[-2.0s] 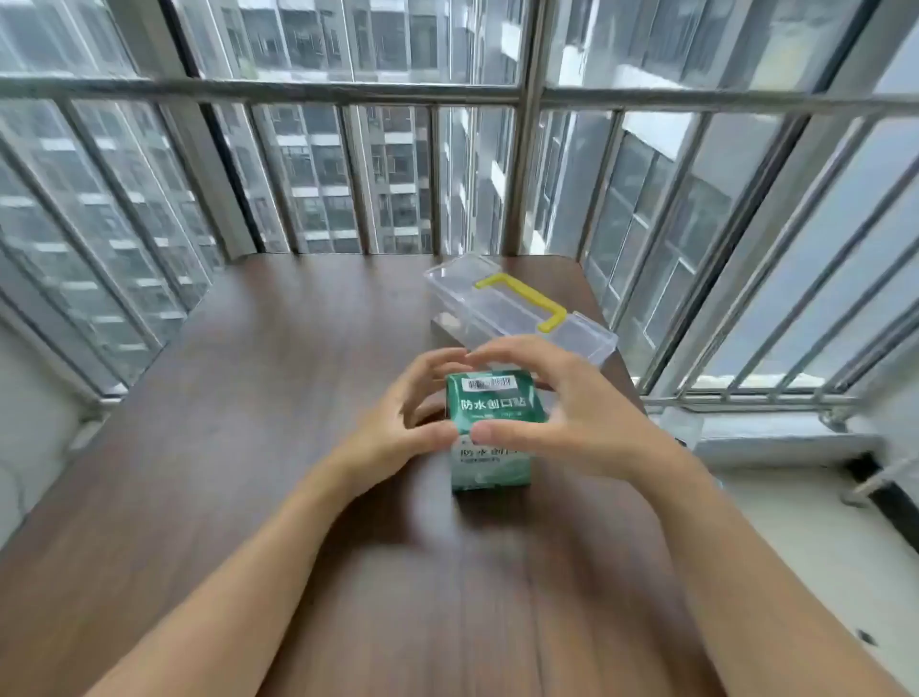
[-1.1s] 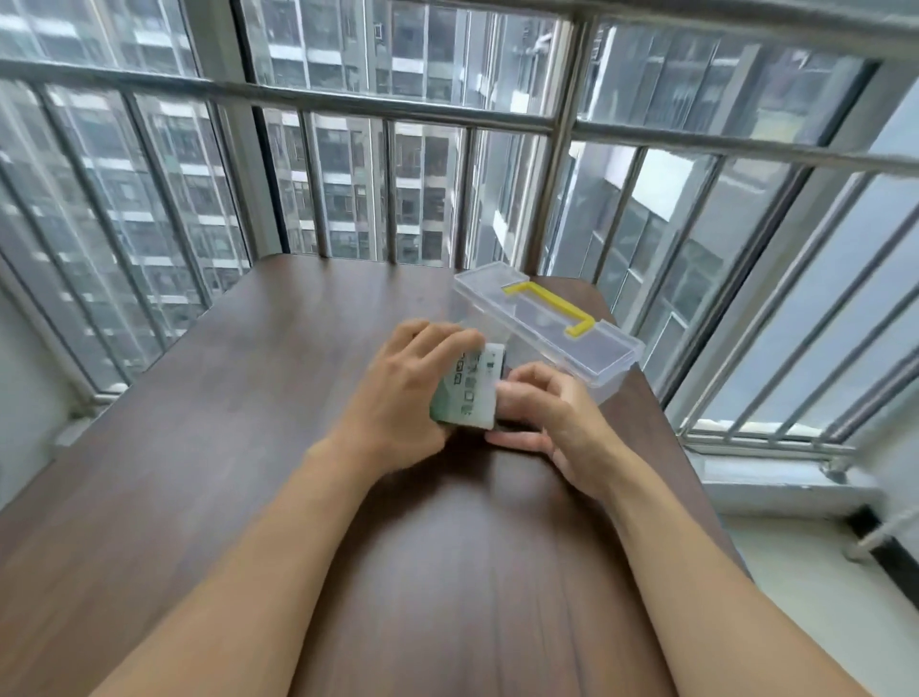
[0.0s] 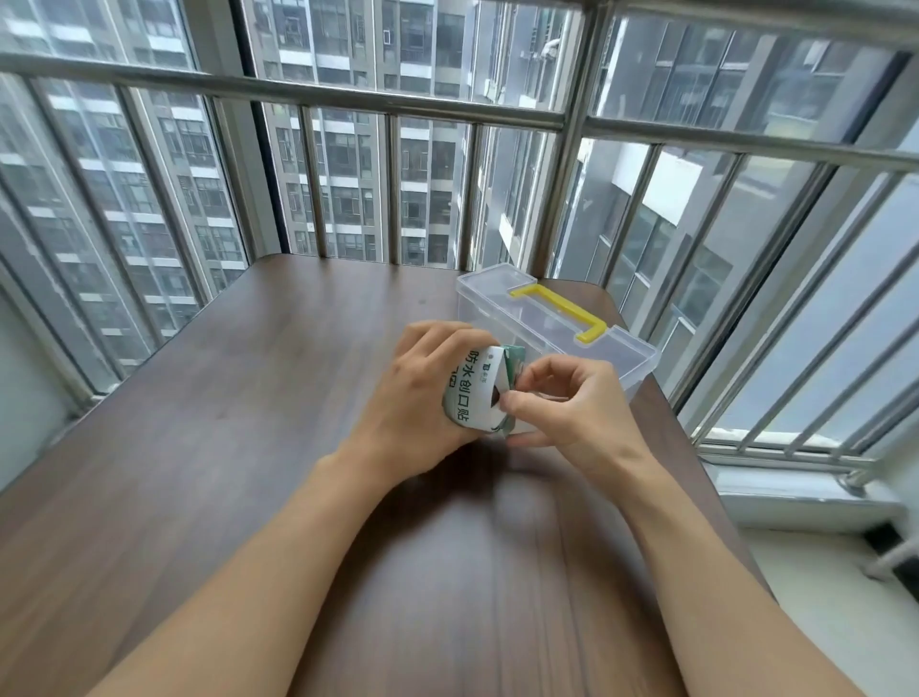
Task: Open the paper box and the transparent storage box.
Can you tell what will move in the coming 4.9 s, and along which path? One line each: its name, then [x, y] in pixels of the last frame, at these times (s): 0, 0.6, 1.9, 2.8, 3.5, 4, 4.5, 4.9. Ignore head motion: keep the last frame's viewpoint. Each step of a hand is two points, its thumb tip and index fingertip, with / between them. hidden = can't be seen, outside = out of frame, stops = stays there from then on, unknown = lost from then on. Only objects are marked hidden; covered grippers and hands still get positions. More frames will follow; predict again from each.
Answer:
green and white paper bandage box: [478, 387] [377, 326] [327, 344] stops
transparent storage box with yellow handle: [556, 333] [556, 333] [534, 389] [546, 389] [553, 392] stops
left hand: [502, 414]/[487, 348] [422, 332]/[338, 296] [490, 423]/[448, 334] [494, 442]/[431, 324] [492, 403]/[440, 321] [463, 375]/[440, 360] [447, 404]/[416, 368] [289, 327]/[249, 270]
right hand: [500, 402]/[517, 398] [446, 259]/[464, 247] [611, 422]/[574, 364] [514, 287]/[526, 246] [577, 442]/[593, 423] [550, 438]/[567, 351] [511, 438]/[515, 408] [365, 373]/[357, 349]

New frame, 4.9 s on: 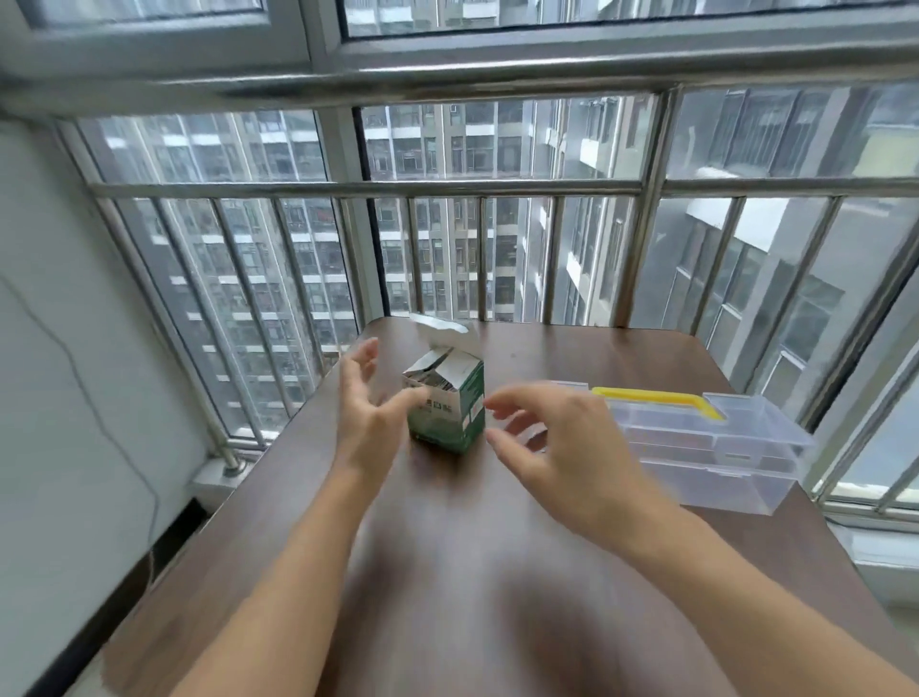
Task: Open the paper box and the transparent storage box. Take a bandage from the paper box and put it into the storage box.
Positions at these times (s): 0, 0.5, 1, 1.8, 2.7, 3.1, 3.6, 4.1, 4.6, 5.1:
green and white paper bandage box: [447, 401] [438, 418] [448, 433] [472, 461] [461, 447] [459, 446] [454, 440] [467, 436] stops
small stack of wrapped bandages: hidden hidden hidden hidden [447, 380] [445, 377] [440, 343] [576, 446] [630, 476] [644, 479]
left hand: [421, 390]/[386, 343] [430, 401]/[445, 363] [408, 383]/[427, 398] [433, 384]/[445, 403] [431, 394]/[457, 375] [434, 384]/[455, 375] [441, 392]/[446, 381] [500, 353]/[499, 309] [643, 464]/[669, 477] [623, 459]/[650, 455]
right hand: [488, 430]/[480, 409] [430, 387]/[447, 373] [452, 366]/[490, 376] [458, 406]/[469, 418] [451, 375]/[458, 373] [442, 391]/[454, 378] [457, 321]/[456, 318] [602, 451]/[596, 445] [645, 450]/[660, 408] [639, 470]/[637, 458]

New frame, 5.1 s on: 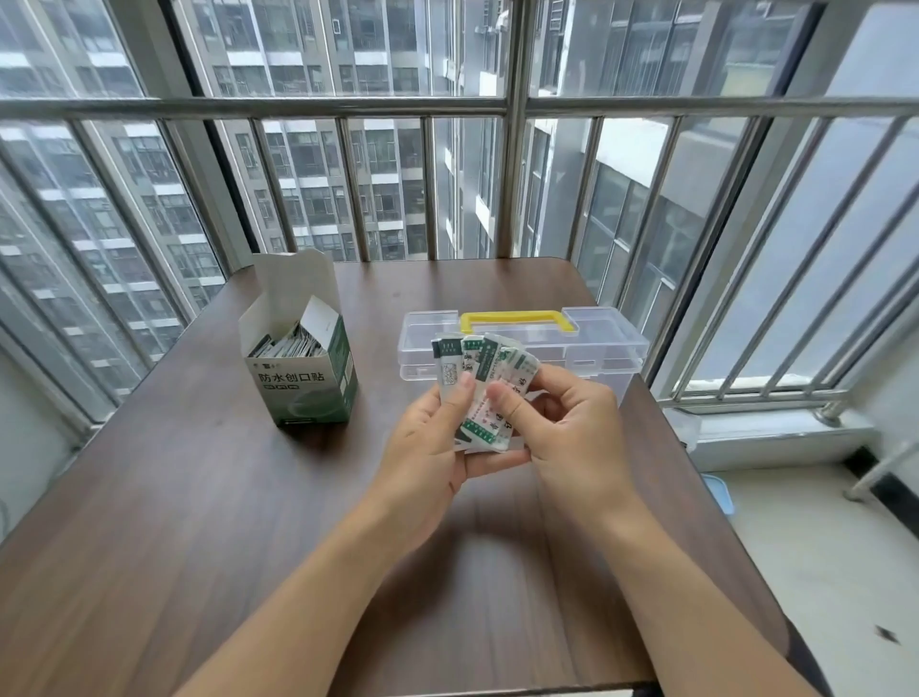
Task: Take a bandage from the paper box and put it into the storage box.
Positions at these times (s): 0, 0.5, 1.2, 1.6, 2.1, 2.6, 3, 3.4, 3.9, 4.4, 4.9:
small stack of wrapped bandages: [495, 392] [513, 390] [504, 394] [497, 404] [506, 395] [515, 387] [504, 396] [509, 396] [517, 391] [503, 393] [504, 393]
small stack of wrapped bandages: hidden hidden hidden hidden hidden hidden hidden hidden [450, 387] [449, 388] [430, 395]
left hand: [473, 376]/[503, 370] [478, 397]/[492, 371] [469, 387]/[497, 374] [475, 381]/[501, 368] [480, 391]/[494, 370] [472, 386]/[494, 367] [476, 389]/[489, 374] [473, 387]/[483, 368] [477, 387]/[505, 374] [480, 393]/[513, 380] [464, 377]/[483, 370]
right hand: [490, 385]/[489, 374] [522, 375]/[510, 369] [510, 379]/[512, 365] [493, 394]/[490, 369] [501, 388]/[495, 372] [515, 380]/[507, 363] [503, 394]/[493, 371] [500, 392]/[494, 371] [508, 384]/[536, 322] [488, 383]/[489, 337] [502, 388]/[500, 367]

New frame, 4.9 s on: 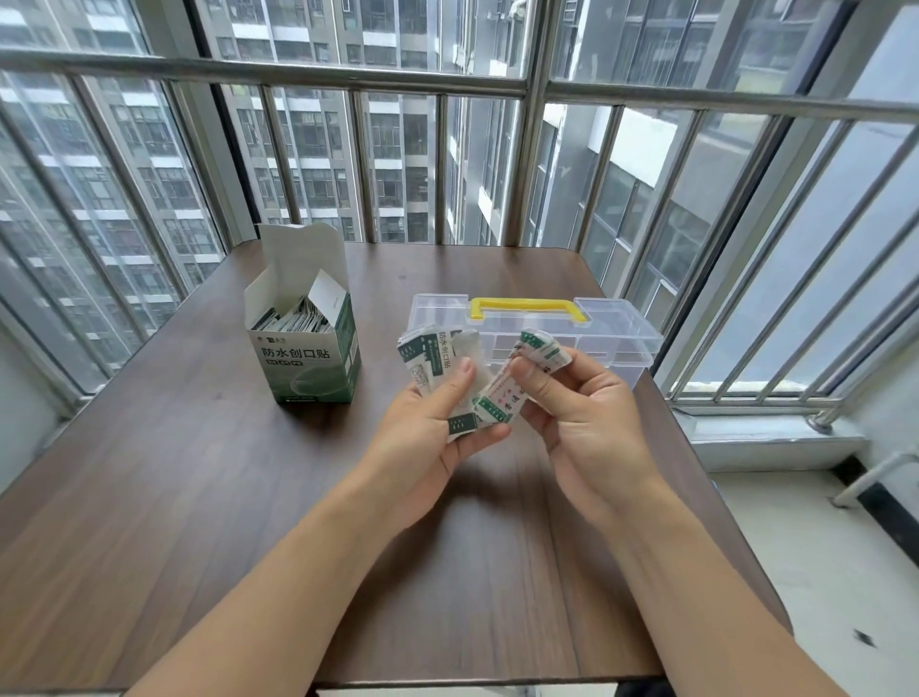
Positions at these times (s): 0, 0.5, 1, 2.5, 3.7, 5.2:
transparent storage box with yellow handle: [533, 341] [533, 341] [533, 341] [542, 359] stops
small stack of wrapped bandages: [517, 378] [491, 399] [488, 373] [465, 383] [588, 404] [580, 413]
small stack of wrapped bandages: [439, 377] [447, 370] [433, 360] [427, 353] [434, 361] [434, 360]
left hand: [476, 360]/[495, 354] [489, 368]/[507, 371] [480, 367]/[491, 363] [459, 375]/[471, 372] [452, 368]/[467, 377] [451, 366]/[466, 375]
right hand: [516, 373]/[513, 351] [483, 387]/[486, 349] [515, 350]/[508, 341] [523, 268]/[527, 257] [598, 380]/[591, 389] [577, 406]/[584, 417]

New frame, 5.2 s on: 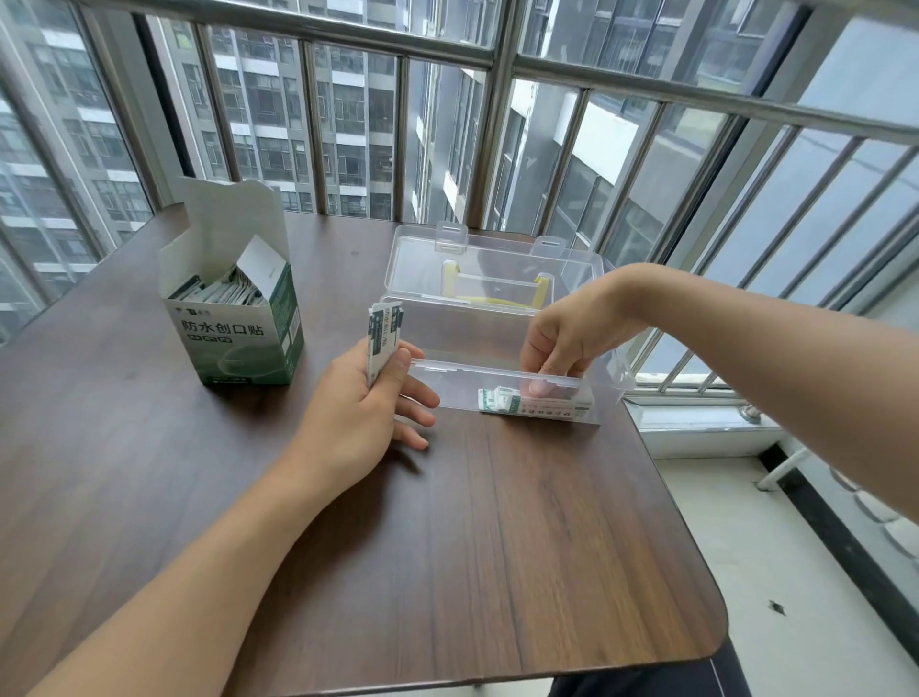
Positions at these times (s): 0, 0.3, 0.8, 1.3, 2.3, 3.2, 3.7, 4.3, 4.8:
small stack of wrapped bandages: [536, 401] [537, 408] [538, 402] [527, 401] [555, 351] stops
small stack of wrapped bandages: [383, 341] [382, 339] [385, 339] [387, 341] [389, 338] [427, 361] [445, 355] stops
left hand: [402, 348]/[418, 358] [402, 349]/[418, 359] [404, 351]/[418, 359] [406, 351]/[416, 360] [415, 349]/[422, 357] [421, 345]/[446, 346] [422, 346]/[467, 370] [419, 343]/[451, 337] [409, 336]/[446, 339]
right hand: [533, 393]/[539, 405] [527, 383]/[544, 406] [538, 378]/[522, 375] [476, 360]/[465, 390] [439, 324]/[416, 293] [428, 354]/[415, 321] [441, 352]/[424, 299] [455, 351]/[446, 334] [467, 353]/[450, 337]

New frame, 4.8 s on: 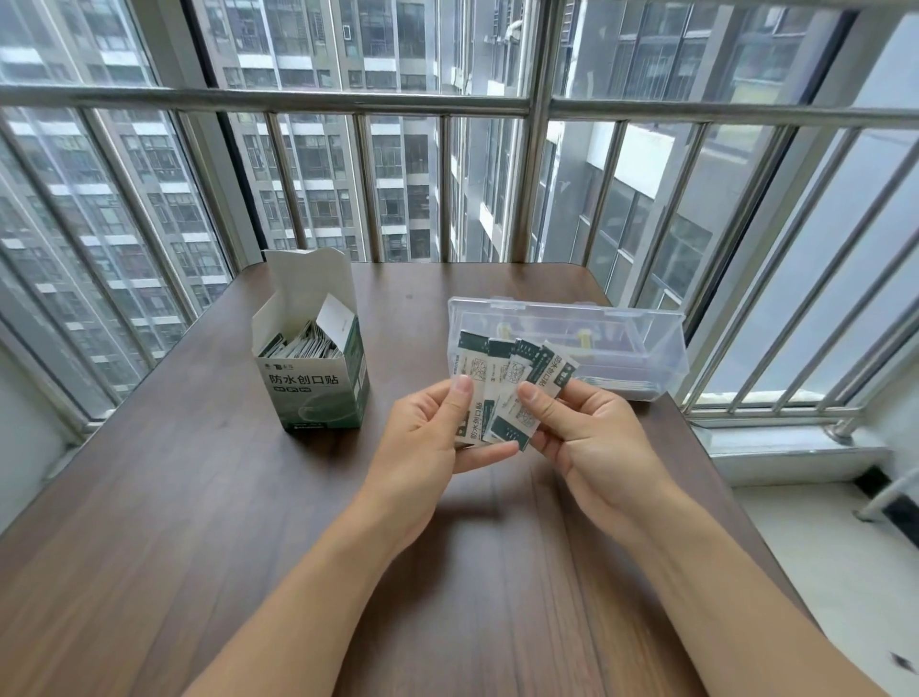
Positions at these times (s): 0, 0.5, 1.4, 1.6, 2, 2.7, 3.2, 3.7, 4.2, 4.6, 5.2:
transparent storage box with yellow handle: [566, 348] [566, 348] [566, 348] [566, 348] [566, 348] [566, 348] [563, 349] [556, 379] stops
small stack of wrapped bandages: [505, 389] [501, 398] [509, 412] [508, 411] [517, 412] [513, 433] [589, 264] [510, 380] [501, 400] [507, 408] [507, 433]
single wrapped bandage: hidden hidden hidden hidden [446, 396] [486, 395] [463, 281] [453, 370] [446, 378] [451, 384] [456, 385]
left hand: [471, 379]/[506, 379] [505, 415]/[511, 390] [450, 366]/[512, 411] [513, 394]/[548, 408] [472, 378]/[500, 417] [523, 398]/[520, 447] [460, 282]/[459, 314] [463, 356]/[465, 393] [454, 372]/[456, 412] [457, 376]/[459, 416] [463, 377]/[462, 417]
right hand: [528, 392]/[509, 376] [512, 402]/[502, 382] [504, 374]/[473, 400] [504, 370]/[475, 388] [511, 375]/[500, 384] [509, 411]/[502, 402] [601, 258]/[606, 262] [514, 367]/[527, 362] [498, 380]/[514, 388] [551, 387]/[530, 383] [496, 398]/[489, 408]

